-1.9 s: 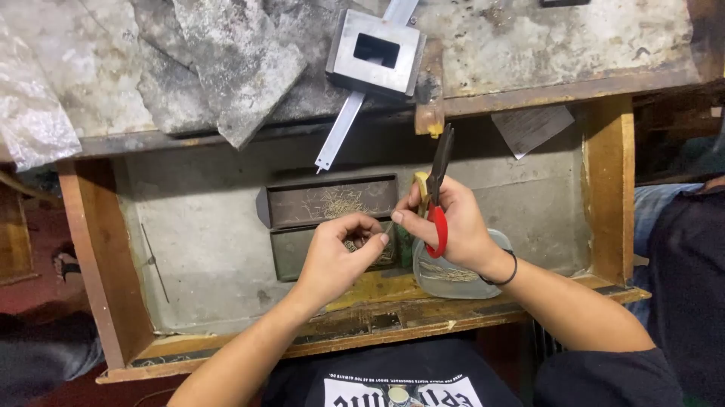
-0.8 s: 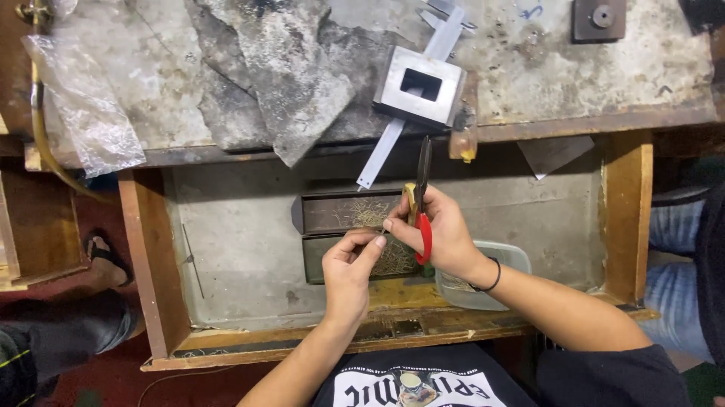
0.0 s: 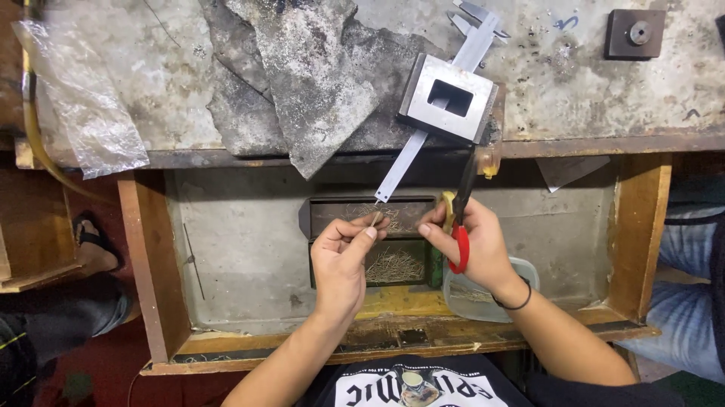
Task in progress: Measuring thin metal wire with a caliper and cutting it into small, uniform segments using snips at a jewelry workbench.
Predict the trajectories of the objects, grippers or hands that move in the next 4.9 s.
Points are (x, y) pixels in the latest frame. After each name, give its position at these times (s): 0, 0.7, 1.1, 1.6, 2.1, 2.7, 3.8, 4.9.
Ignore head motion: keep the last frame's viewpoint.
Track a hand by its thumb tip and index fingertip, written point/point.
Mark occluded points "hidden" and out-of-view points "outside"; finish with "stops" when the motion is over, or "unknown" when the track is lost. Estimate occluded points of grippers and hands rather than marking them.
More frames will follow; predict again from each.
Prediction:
snips with red and yellow handles: (459, 213) (470, 208) (471, 206) (467, 222) (460, 239) (438, 243) (428, 238) (422, 258)
small bunch of thin wire pieces: (375, 220) (377, 209) (379, 208) (378, 208) (378, 209) (378, 209) (375, 210) (370, 244)
left hand: (375, 230)/(368, 235) (377, 218)/(367, 222) (377, 218)/(369, 221) (378, 218)/(370, 221) (377, 219)/(370, 221) (377, 219)/(372, 219) (375, 218)/(370, 219) (369, 250)/(361, 254)
right hand: (420, 228)/(435, 221) (450, 216)/(461, 206) (448, 214)/(460, 205) (450, 231)/(467, 220) (447, 256)/(463, 244) (429, 269)/(439, 254) (415, 260)/(423, 248) (426, 279)/(447, 277)

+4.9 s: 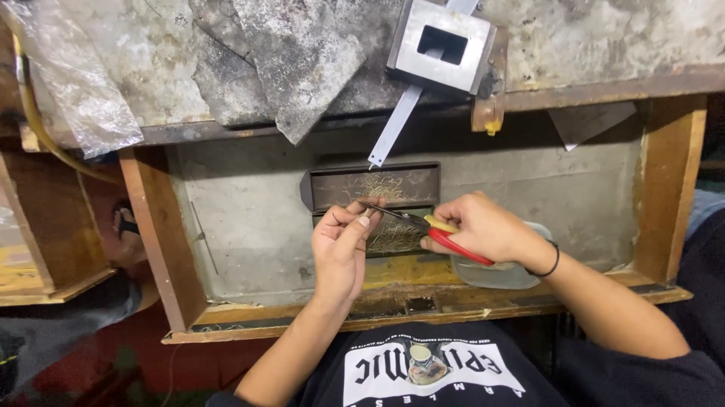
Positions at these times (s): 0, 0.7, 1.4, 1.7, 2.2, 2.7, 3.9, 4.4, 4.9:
snips with red and yellow handles: (426, 225) (452, 208) (478, 186) (472, 177) (469, 174) (470, 176) (473, 179) (479, 181) (482, 180)
small bunch of thin wire pieces: (369, 211) (387, 231) hidden hidden hidden hidden hidden hidden hidden
left hand: (369, 217)/(361, 221) (389, 239)/(383, 237) (392, 248)/(393, 245) (474, 279)/(477, 281) (469, 262)/(463, 266) (466, 259)/(469, 267) (499, 264)/(499, 263) (509, 268)/(509, 266) (512, 266)/(514, 265)
right hand: (431, 245)/(453, 243) (454, 228)/(482, 229) (494, 211)/(506, 198) (486, 191)/(510, 191) (482, 187)/(499, 180) (485, 188)/(503, 183) (489, 190)/(510, 185) (496, 204)/(498, 179) (497, 204)/(500, 177)

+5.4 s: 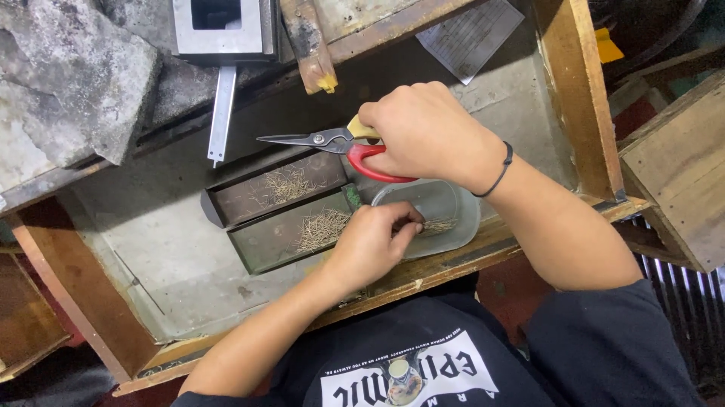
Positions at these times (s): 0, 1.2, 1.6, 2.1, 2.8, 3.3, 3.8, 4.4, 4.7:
snips with red and yellow handles: (346, 141) (330, 221) (330, 219) (317, 233) (314, 231) (314, 231) (306, 231) (306, 231) (324, 175)
small bunch of thin wire pieces: hidden (301, 195) (289, 191) (288, 197) (284, 196) (283, 195) (281, 197) (283, 198) (291, 195)
left hand: (415, 225)/(420, 224) (292, 198)/(294, 190) (285, 198)/(286, 189) (291, 197)/(296, 190) (288, 197)/(290, 185) (286, 200)/(288, 188) (289, 203)/(290, 193) stops
right hand: (368, 161)/(369, 132) (297, 223)/(319, 203) (295, 212)/(308, 207) (281, 217)/(297, 211) (281, 217)/(289, 211) (284, 213)/(291, 210) (278, 216)/(285, 211) (276, 217)/(289, 211) (297, 197)/(308, 185)

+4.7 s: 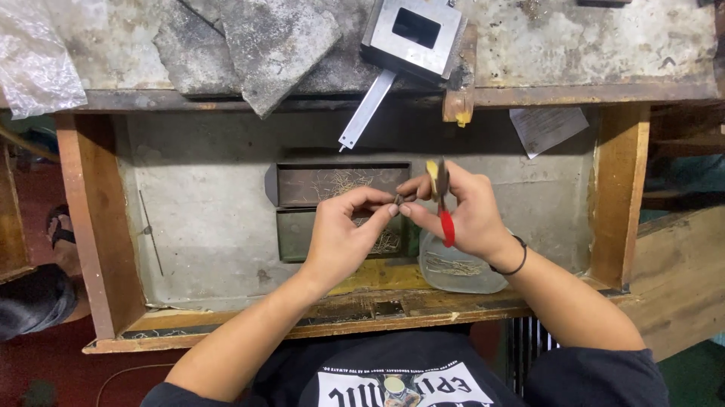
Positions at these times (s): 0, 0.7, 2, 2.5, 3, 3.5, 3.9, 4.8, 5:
snips with red and yellow handles: (442, 194) (447, 180) (444, 171) (437, 174) (437, 179) (442, 177) (441, 178) (445, 195) (438, 210)
small bunch of thin wire pieces: (398, 201) (403, 205) (339, 167) (344, 158) stops
left hand: (393, 208)/(397, 198) (399, 213)/(397, 208) (341, 176)/(335, 184) (344, 164)/(338, 172) stops
right hand: (405, 204)/(424, 198) (409, 199)/(425, 193) (401, 185)/(419, 180) (401, 183)/(419, 178) (404, 184)/(421, 179) (410, 181)/(425, 175) (410, 182)/(425, 178) (432, 211)/(447, 196) (425, 229)/(431, 214)

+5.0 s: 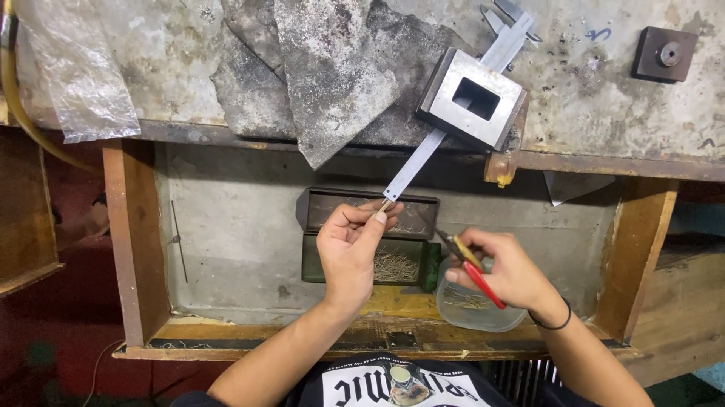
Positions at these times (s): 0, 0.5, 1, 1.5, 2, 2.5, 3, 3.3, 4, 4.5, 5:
snips with red and yellow handles: (463, 259) (446, 250) (442, 251) (437, 247) (432, 240) (430, 242) (430, 244) (425, 256) (422, 255) (450, 245) (483, 241)
small bunch of thin wire pieces: (385, 207) (385, 207) (385, 208) (384, 208) (383, 208) (381, 208) (381, 211) (382, 225) (375, 241) (373, 254) hidden
left hand: (383, 214)/(379, 217) (384, 214)/(378, 219) (384, 215)/(378, 218) (381, 216)/(377, 218) (380, 216)/(376, 218) (380, 218)/(376, 220) (381, 219)/(376, 223) (382, 231)/(375, 236) (375, 249)/(368, 254) (370, 258)/(368, 259) (390, 288)/(392, 274)
right hand: (448, 276)/(455, 261) (439, 276)/(446, 264) (434, 278)/(442, 264) (426, 273)/(433, 262) (423, 268)/(429, 256) (419, 264)/(426, 254) (416, 265)/(431, 262) (418, 277)/(434, 276) (420, 274)/(444, 276) (449, 265)/(474, 268) (470, 260)/(519, 263)

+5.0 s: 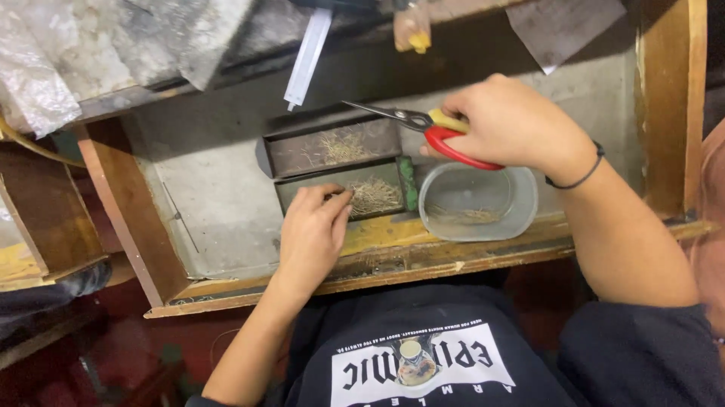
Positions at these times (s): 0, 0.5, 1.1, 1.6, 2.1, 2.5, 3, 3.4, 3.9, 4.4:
snips with red and yellow handles: (429, 124) (425, 109) (422, 106) (429, 104) (430, 100) (433, 98) (432, 98) (432, 94) stops
left hand: (348, 205)/(350, 191) (462, 218)/(462, 217) (443, 203)/(437, 202) (445, 207)/(454, 206) (447, 219)/(454, 217) (436, 215)/(437, 224) (466, 216)/(464, 216) (470, 213)/(470, 215) (468, 216)/(475, 211) (466, 220)/(463, 221)
right hand: (422, 151)/(479, 137) (446, 123)/(464, 118) (444, 124)/(463, 117) (454, 115)/(469, 114) (455, 113)/(472, 112) (458, 111)/(476, 111) (460, 110)/(474, 112) (457, 106)/(474, 106) (460, 110)/(467, 88) (459, 107)/(483, 106)

